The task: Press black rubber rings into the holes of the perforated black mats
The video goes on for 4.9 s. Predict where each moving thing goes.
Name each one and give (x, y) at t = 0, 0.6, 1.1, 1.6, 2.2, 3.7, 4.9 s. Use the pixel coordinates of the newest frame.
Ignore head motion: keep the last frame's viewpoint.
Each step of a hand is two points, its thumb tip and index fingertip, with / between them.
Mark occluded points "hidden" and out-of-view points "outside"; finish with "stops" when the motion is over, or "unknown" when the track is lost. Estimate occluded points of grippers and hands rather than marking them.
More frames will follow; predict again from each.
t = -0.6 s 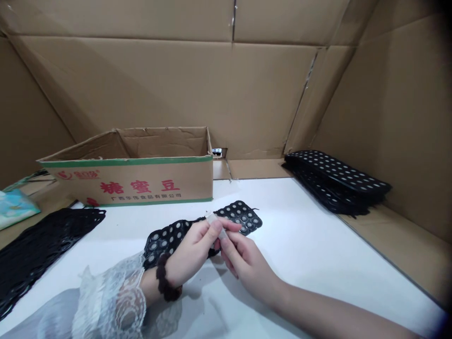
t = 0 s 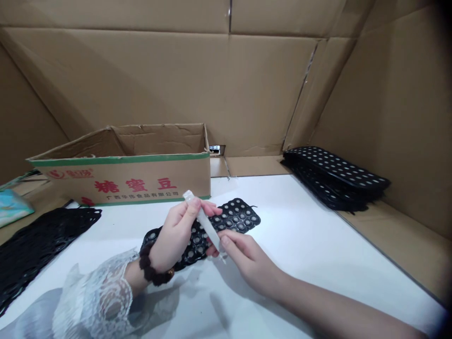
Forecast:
white plastic stick tool: (206, 224) (201, 218) (205, 223) (208, 231) (204, 227) (219, 241) (215, 241)
left hand: (202, 201)/(215, 216) (198, 198)/(208, 212) (205, 204)/(216, 217) (208, 209)/(221, 217) (191, 195)/(205, 207) (227, 241)/(248, 251) (224, 242)/(237, 248)
right hand: (223, 237)/(211, 253) (228, 226)/(220, 235) (216, 246)/(219, 252) (212, 257)/(222, 265) (211, 262)/(213, 268) (214, 259)/(201, 254) (212, 260)/(198, 248)

